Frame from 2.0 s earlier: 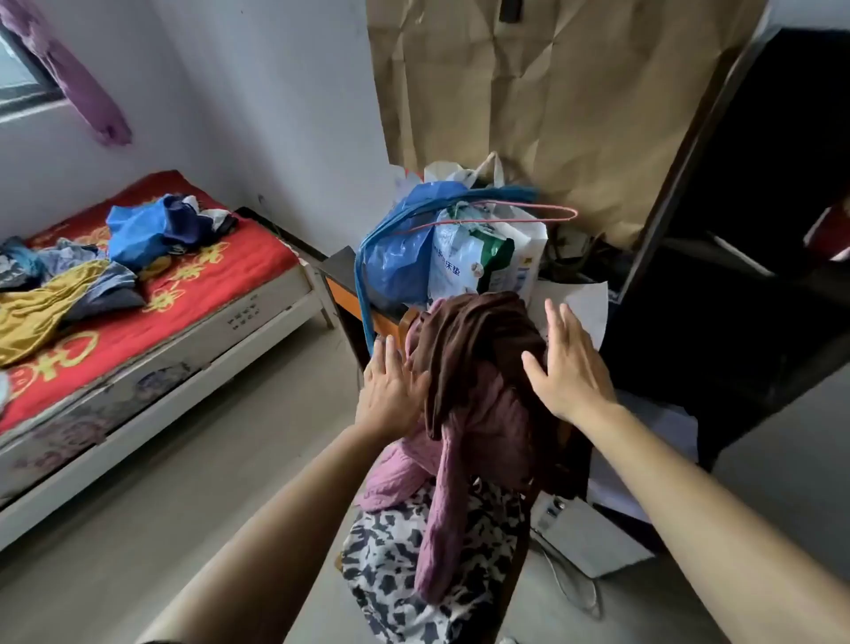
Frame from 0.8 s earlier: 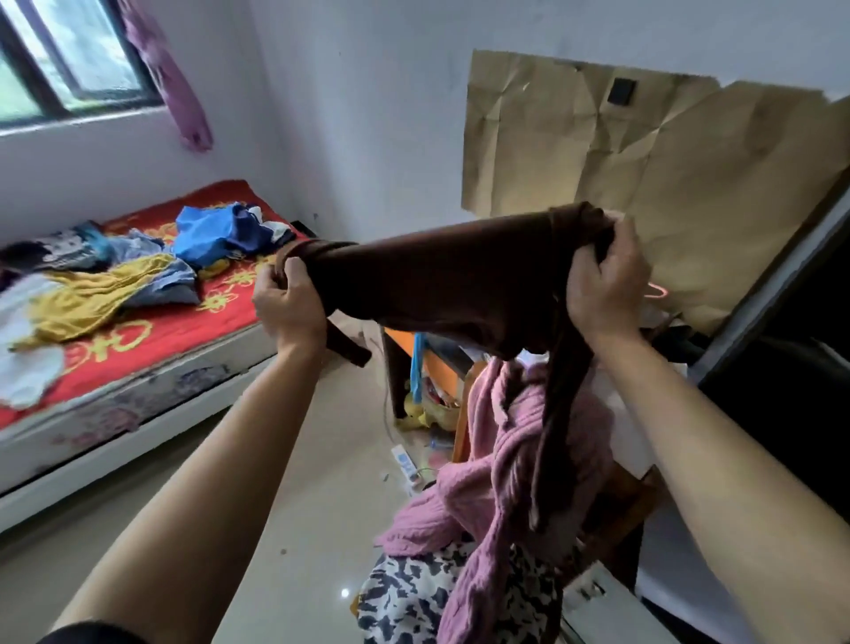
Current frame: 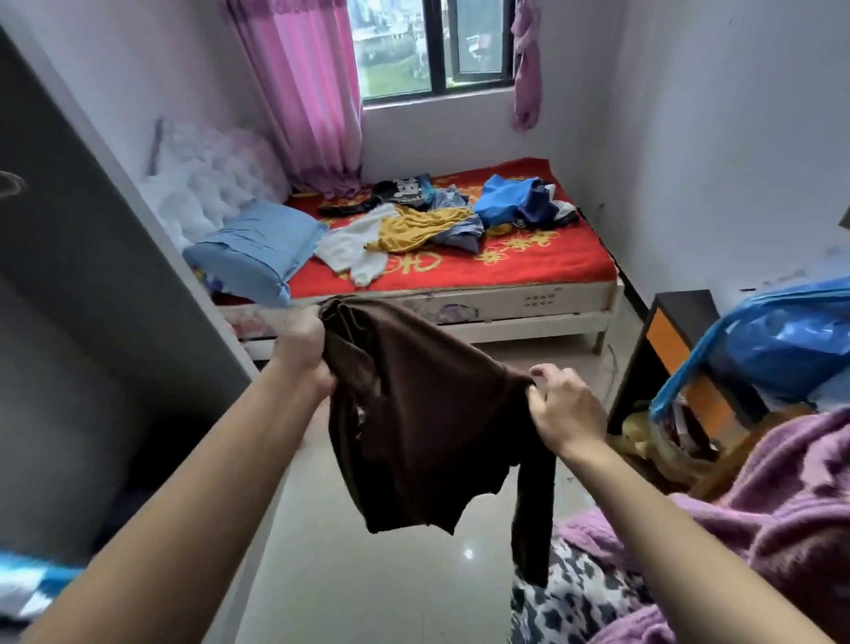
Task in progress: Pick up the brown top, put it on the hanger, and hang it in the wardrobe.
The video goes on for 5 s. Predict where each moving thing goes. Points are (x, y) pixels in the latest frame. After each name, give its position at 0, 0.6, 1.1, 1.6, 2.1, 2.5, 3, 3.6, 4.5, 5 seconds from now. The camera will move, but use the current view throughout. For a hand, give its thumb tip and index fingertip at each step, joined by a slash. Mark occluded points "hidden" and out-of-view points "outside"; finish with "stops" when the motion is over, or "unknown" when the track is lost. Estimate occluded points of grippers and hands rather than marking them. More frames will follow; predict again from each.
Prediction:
brown long-sleeved top: (425, 418) (219, 393) (200, 359) (346, 354) (346, 294) (328, 308) (272, 370) (184, 402) (26, 477) (104, 396)
left hand: (330, 306)/(371, 303) (173, 272)/(194, 267) (100, 262)/(114, 256) (121, 326)/(120, 314) (271, 362)/(238, 328) (309, 372)/(305, 369) (238, 299)/(240, 320) (118, 344)/(89, 394) (5, 402)/(25, 410) (16, 360)/(17, 367)
right hand: (530, 380)/(534, 368) (383, 373)/(368, 387) (286, 366)/(280, 363) (383, 242)/(385, 256) (345, 192)/(322, 200) (337, 172)/(302, 170) (314, 342)/(353, 303) (164, 299)/(180, 321) (111, 370)/(92, 376) (124, 332)/(112, 323)

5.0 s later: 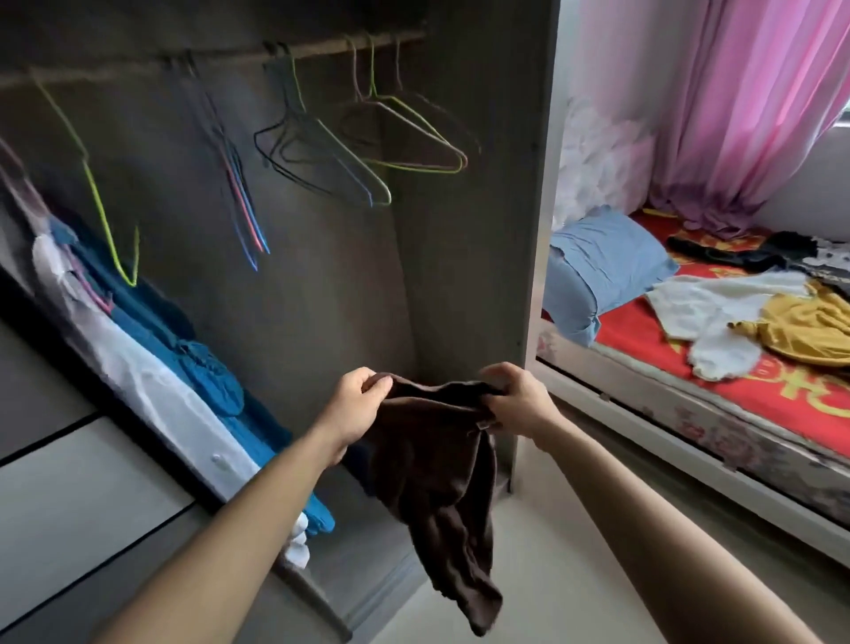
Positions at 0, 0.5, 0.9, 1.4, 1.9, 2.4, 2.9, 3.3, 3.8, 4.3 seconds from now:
brown long-sleeved top: (436, 471) (465, 415) (416, 383) (384, 349) (350, 357) (374, 350) (387, 339) (379, 350) (380, 363) (382, 368)
light green wire hanger: (332, 157) (332, 157) (332, 157) (332, 157) (336, 149) (360, 139) (385, 161) (421, 239) (468, 301) (468, 261)
left hand: (389, 383)/(387, 394) (408, 363)/(420, 338) (311, 334)/(321, 339) (314, 259)/(318, 271) (308, 258)/(312, 275) (307, 258)/(306, 277) (321, 257)/(322, 273) (328, 258)/(332, 271) (335, 270)/(331, 273) (329, 265)/(329, 268)
right hand: (486, 398)/(478, 377) (483, 348)/(489, 345) (462, 279)/(446, 285) (408, 248)/(414, 270) (359, 153)/(368, 184) (406, 154)/(406, 169) (414, 206)/(431, 227) (432, 261)/(442, 271) (457, 272)/(452, 291) (460, 228)/(458, 254)

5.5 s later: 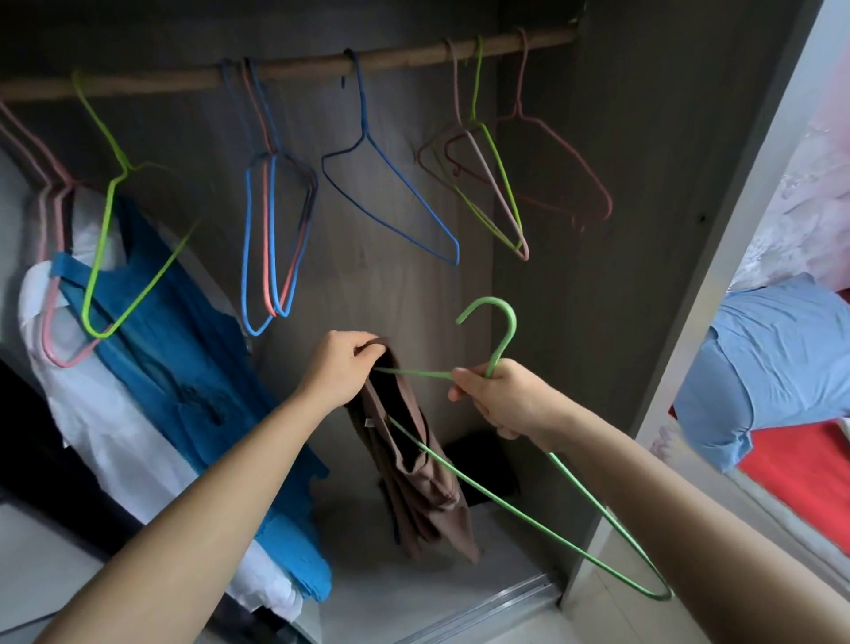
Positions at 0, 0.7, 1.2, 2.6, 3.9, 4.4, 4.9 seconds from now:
brown long-sleeved top: (414, 465) (425, 434) (425, 436) (450, 498) (433, 493) (443, 492) (477, 505)
light green wire hanger: (491, 418) (507, 396) (509, 401) (429, 362) (393, 358) (397, 365) (461, 374)
left hand: (379, 346)/(388, 347) (403, 303)/(389, 272) (445, 334)/(429, 352) (452, 320)/(416, 355) (382, 319)/(368, 348) (392, 328)/(374, 357) (485, 352)/(447, 369)
right hand: (457, 369)/(455, 400) (480, 348)/(499, 362) (480, 357)/(494, 376) (526, 419)/(497, 473) (557, 469)/(561, 460) (564, 449)/(570, 441) (527, 399)/(517, 387)

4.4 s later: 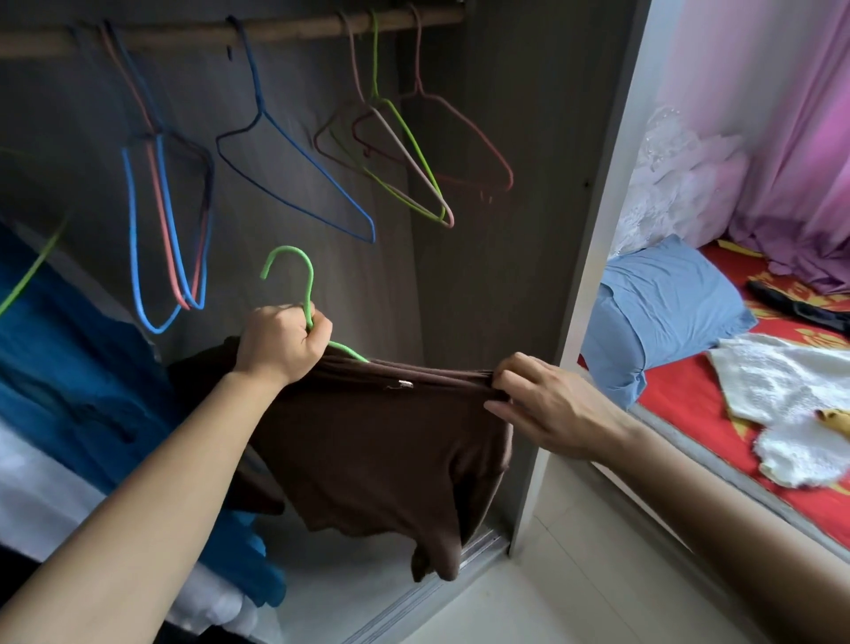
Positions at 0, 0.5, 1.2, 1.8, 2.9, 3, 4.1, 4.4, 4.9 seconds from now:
brown long-sleeved top: (385, 458) (418, 465) (404, 452) (386, 460) (407, 440) (414, 441) (419, 460) (419, 447) (412, 434)
light green wire hanger: (325, 345) (390, 345) (408, 337) (392, 333) (365, 344) (364, 341) (384, 339) (398, 315) (415, 307)
left hand: (315, 308)/(300, 340) (410, 321)/(376, 342) (402, 326)/(393, 358) (391, 319)/(399, 335) (361, 320)/(368, 321) (358, 318)/(365, 319) (382, 308)/(386, 302) (361, 332)/(366, 317) (330, 329)/(335, 324)
right hand: (490, 398)/(495, 391) (454, 360)/(444, 351) (476, 324)/(491, 339) (473, 340)/(467, 353) (439, 456)/(436, 469) (444, 422)/(436, 431) (416, 349)/(413, 348) (433, 313)/(433, 329) (452, 312)/(443, 324)

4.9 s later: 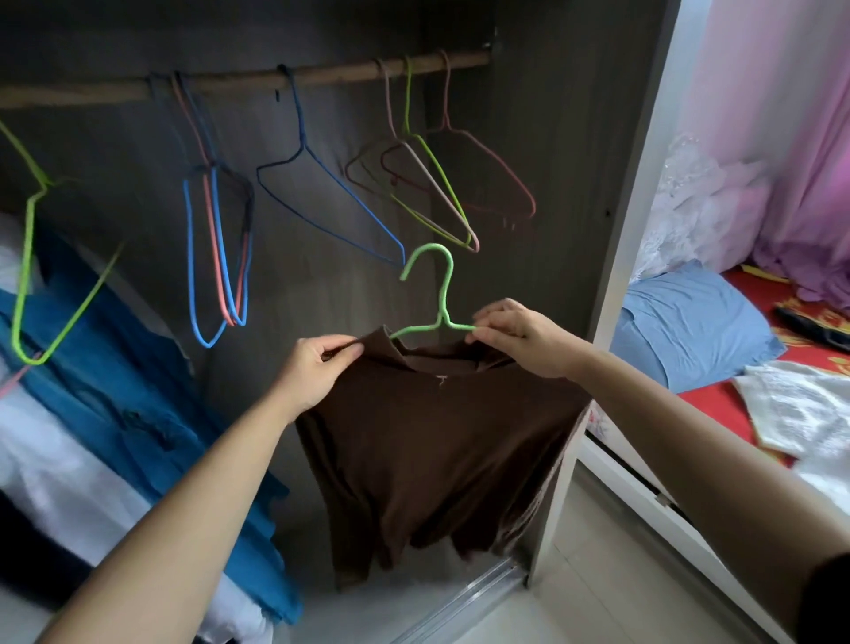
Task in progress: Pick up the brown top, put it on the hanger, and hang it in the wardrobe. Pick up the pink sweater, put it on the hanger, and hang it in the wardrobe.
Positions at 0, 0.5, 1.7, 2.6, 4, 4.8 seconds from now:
brown long-sleeved top: (438, 451) (472, 423) (388, 480) (250, 383) hidden hidden
light green wire hanger: (442, 328) (435, 281) (223, 350) (128, 162) hidden hidden
left hand: (361, 347)/(366, 343) (345, 341)/(351, 332) (55, 300)/(16, 265) (26, 288)/(4, 267) (715, 434)/(697, 369) unknown
right hand: (479, 333)/(470, 345) (471, 276)/(465, 291) (257, 358)/(270, 380) (124, 180)/(140, 200) outside unknown

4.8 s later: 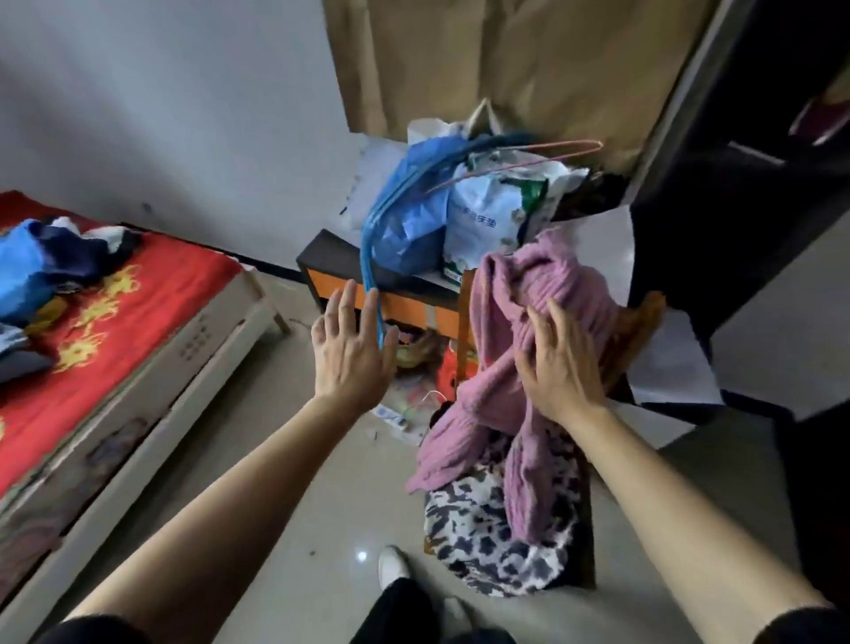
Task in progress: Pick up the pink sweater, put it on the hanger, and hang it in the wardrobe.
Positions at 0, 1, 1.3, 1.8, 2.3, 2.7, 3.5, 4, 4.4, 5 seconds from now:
pink knit sweater: (518, 365) (518, 365) (518, 365) (516, 342) (517, 345) (432, 354) hidden hidden hidden hidden
left hand: (395, 328)/(370, 295) (519, 290)/(490, 287) (499, 324)/(481, 326) (477, 381)/(477, 399) (422, 388)/(436, 391) (96, 392)/(173, 395) unknown
right hand: (521, 348)/(535, 310) (559, 282)/(570, 273) (565, 330)/(575, 279) (541, 423)/(547, 397) (530, 379)/(535, 381) (408, 366)/(422, 370) unknown

